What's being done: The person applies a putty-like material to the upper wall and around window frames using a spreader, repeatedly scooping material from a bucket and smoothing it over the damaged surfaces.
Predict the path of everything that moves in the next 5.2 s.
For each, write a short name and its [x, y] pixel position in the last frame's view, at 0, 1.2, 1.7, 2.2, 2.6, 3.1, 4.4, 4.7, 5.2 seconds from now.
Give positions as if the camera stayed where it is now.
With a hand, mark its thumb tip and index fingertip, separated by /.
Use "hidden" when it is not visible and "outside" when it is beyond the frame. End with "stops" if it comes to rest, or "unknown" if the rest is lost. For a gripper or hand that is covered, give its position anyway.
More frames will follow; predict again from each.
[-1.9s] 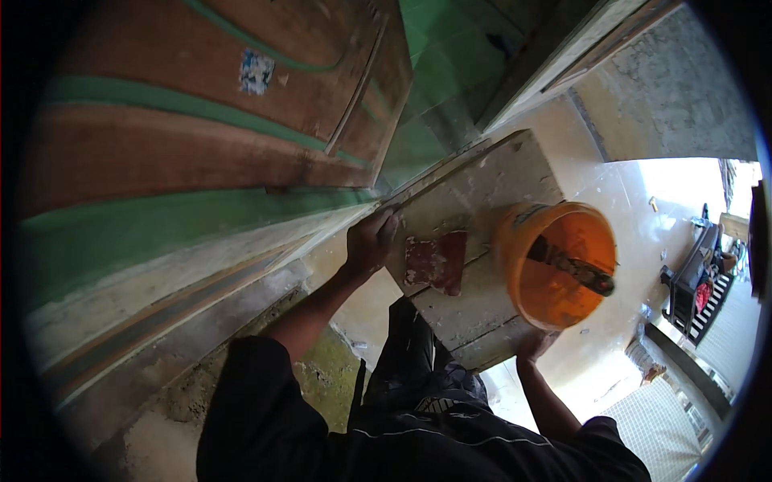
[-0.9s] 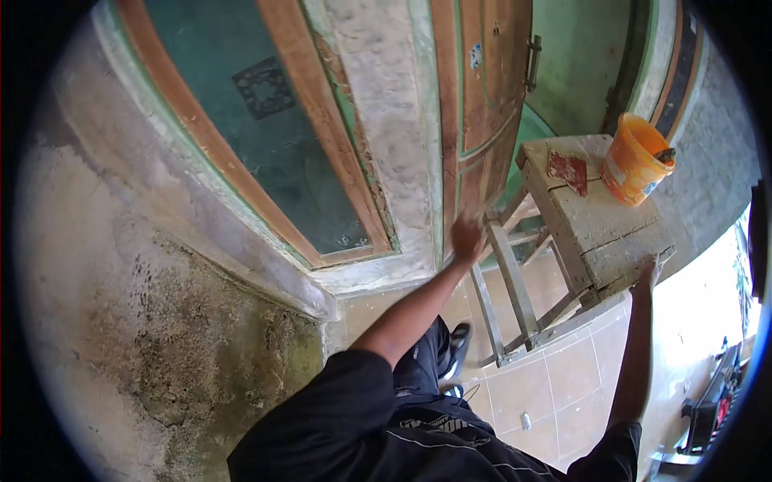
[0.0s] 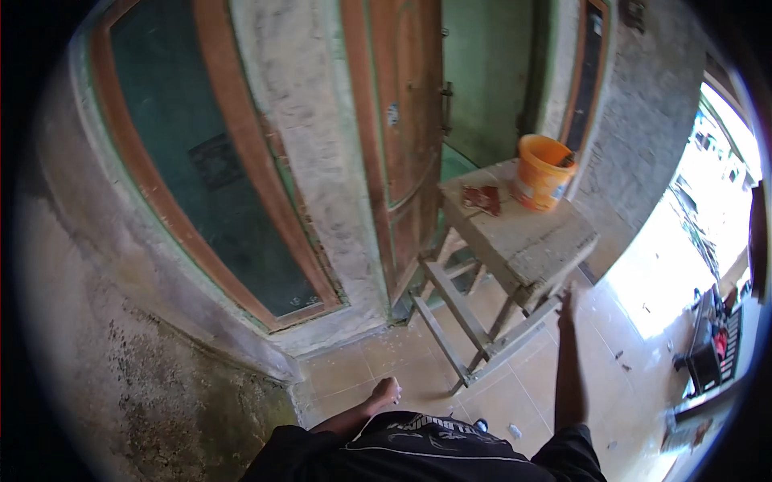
orange plastic bucket: [544, 172] [544, 172] [544, 172] [544, 172] [537, 170] [536, 170] [526, 173] [519, 176] [523, 183]
metal putty knife: [566, 160] [566, 160] [566, 160] [566, 160] [560, 159] [560, 160] [544, 164] [534, 166] [535, 176]
left hand: [394, 388]/[390, 392] [525, 311]/[522, 308] [529, 316]/[520, 313] [562, 277]/[532, 283] [562, 274]/[537, 280] [568, 282]/[541, 290] [571, 273]/[547, 274] [572, 271]/[547, 275] [583, 268]/[559, 273]
right hand: [560, 286]/[560, 284] [588, 295]/[584, 299] [587, 262]/[582, 268] [538, 203]/[527, 214] [502, 183]/[488, 203] [506, 188]/[491, 191] [509, 180]/[493, 184] [508, 182]/[492, 186] [515, 180]/[500, 186]

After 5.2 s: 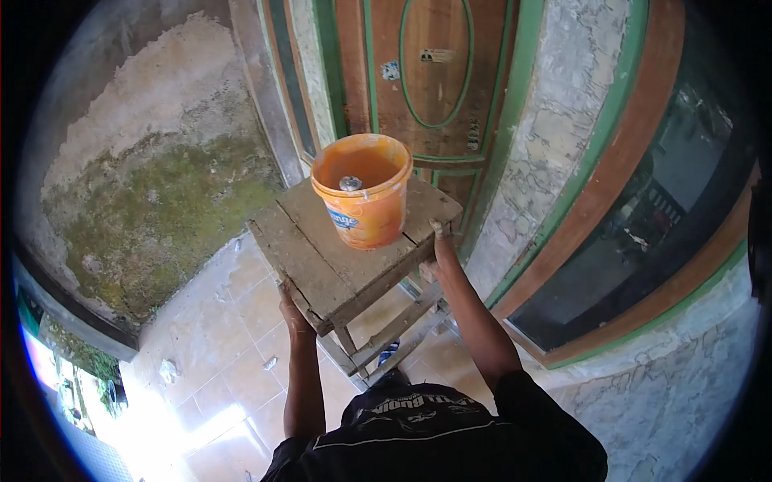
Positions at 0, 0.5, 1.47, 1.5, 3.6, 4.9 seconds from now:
wooden step stool: [356, 265] [360, 275] [376, 293] [377, 291] [356, 300] [356, 300]
orange plastic bucket: [362, 190] [374, 193] [382, 196] [382, 193] [398, 264] [398, 264]
metal putty knife: [350, 184] [366, 190] [381, 205] [383, 202] [403, 275] [403, 275]
left hand: [282, 282]/[300, 274] [290, 289]/[303, 279] [283, 305]/[292, 296] [284, 305]/[293, 296] [290, 468]/[292, 475] [322, 280]/[324, 284]
right hand: [432, 222]/[434, 218] [442, 226]/[447, 224] [440, 242]/[448, 244] [439, 243]/[447, 245] [401, 437]/[397, 440] [251, 317]/[254, 322]

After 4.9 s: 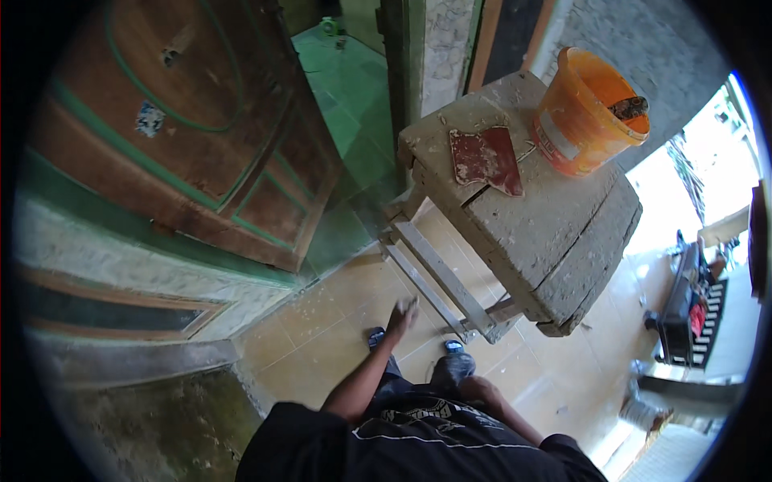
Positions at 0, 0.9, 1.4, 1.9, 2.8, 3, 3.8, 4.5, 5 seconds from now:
wooden step stool: [513, 223] [502, 220] [504, 218] [502, 206] stops
left hand: [417, 305]/[414, 306] [430, 252]/[415, 252] [425, 250]/[410, 241] [373, 387]/[364, 384] [410, 132]/[397, 119] [441, 107]/[430, 86] [436, 157]/[426, 143] [434, 160]/[433, 141] [433, 168]/[419, 141]
right hand: [459, 396]/[461, 393] [427, 440]/[427, 437] [432, 439]/[432, 434] [440, 426]/[440, 423] [623, 222]/[635, 211] [606, 184]/[612, 168] [590, 213]/[596, 203] [580, 221]/[588, 224] [582, 212]/[587, 215]

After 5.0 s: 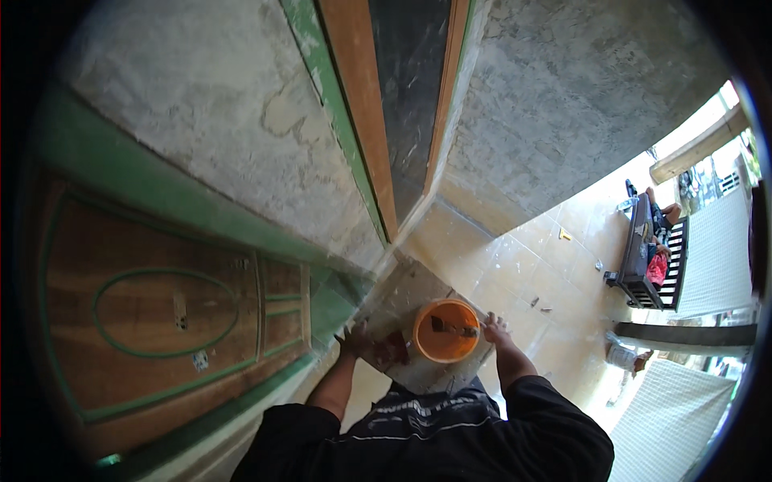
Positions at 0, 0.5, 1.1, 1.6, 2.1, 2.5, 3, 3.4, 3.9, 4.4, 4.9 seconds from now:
orange plastic bucket: [446, 331] [446, 331] [437, 312] [436, 310] stops
metal putty knife: [455, 328] [455, 328] [455, 328] [449, 296] [428, 315] [442, 315] [447, 303] [463, 318] [458, 319] [464, 324] [464, 323]
left hand: [374, 336]/[362, 317] [417, 327]/[409, 321] [408, 318]/[401, 309] [408, 311]/[401, 305] [409, 309]/[398, 301] [408, 309]/[399, 304] [407, 308]/[398, 302] [396, 321]/[395, 324] [382, 352]/[364, 358] [393, 350]/[365, 346] [387, 346]/[381, 350]
right hand: [477, 324]/[489, 313] [487, 312]/[491, 312] [456, 320]/[458, 308] [446, 307]/[446, 302] [436, 317]/[430, 310] [441, 315]/[443, 310] [443, 310]/[445, 303] [473, 323]/[481, 317] [471, 337]/[479, 332] [474, 344]/[482, 341] [471, 344]/[478, 340]

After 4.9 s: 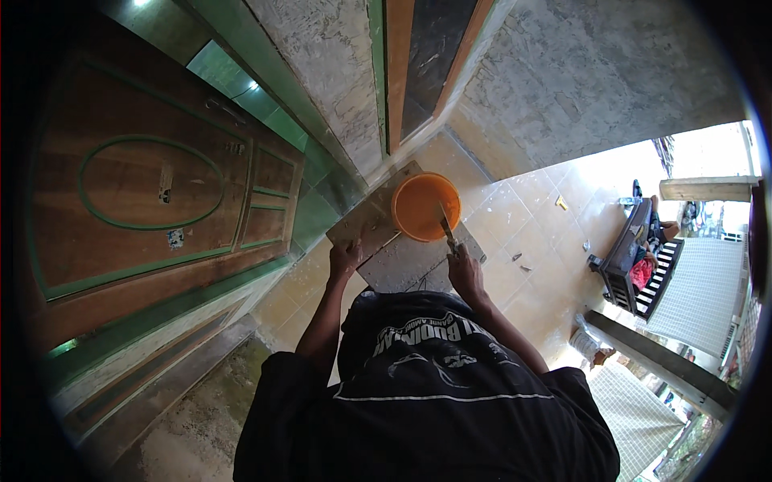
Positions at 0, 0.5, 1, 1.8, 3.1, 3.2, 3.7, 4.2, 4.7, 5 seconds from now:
red plastic spreader: [356, 241] [388, 230] [455, 241] [427, 208] [426, 228] [423, 225] [423, 223] [429, 218] [429, 216] [419, 231]
left hand: [364, 244]/[357, 248] [379, 234]/[378, 230] [433, 261]/[447, 241] [399, 210]/[395, 196] [390, 235]/[400, 226] [390, 233]/[400, 226] [387, 228]/[398, 224] [391, 222]/[394, 217] [395, 213]/[392, 201] [392, 221]/[386, 214]
right hand: [450, 256]/[458, 254] [454, 253]/[450, 257] [451, 258]/[449, 250] [456, 251]/[451, 259] [453, 259]/[453, 263] [457, 262]/[459, 263] [449, 234]/[450, 242] [463, 232]/[464, 244] [458, 264]/[458, 263] [461, 239]/[461, 242]

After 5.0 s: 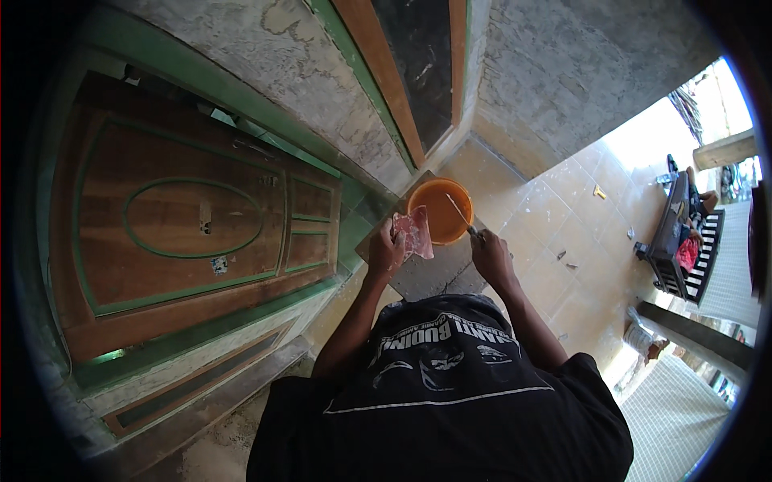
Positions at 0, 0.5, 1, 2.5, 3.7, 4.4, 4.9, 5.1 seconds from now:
red plastic spreader: [413, 234] [408, 233] [388, 240] [413, 243] [404, 237] [409, 236] [393, 199] [406, 204]
metal putty knife: [464, 221] [458, 237] hidden [459, 231] [460, 238] [468, 247] [463, 240] [462, 234]
left hand: [404, 230]/[399, 224] [402, 235]/[396, 224] [377, 244]/[371, 241] [404, 246]/[400, 235] [393, 236]/[394, 223] [397, 230]/[401, 216] [381, 211]/[377, 200] [389, 220]/[390, 211]
right hand: [474, 239]/[476, 242] [469, 254]/[474, 241] [441, 213]/[441, 214] [472, 253]/[474, 241] [483, 250]/[481, 233] [483, 244]/[484, 266] stops

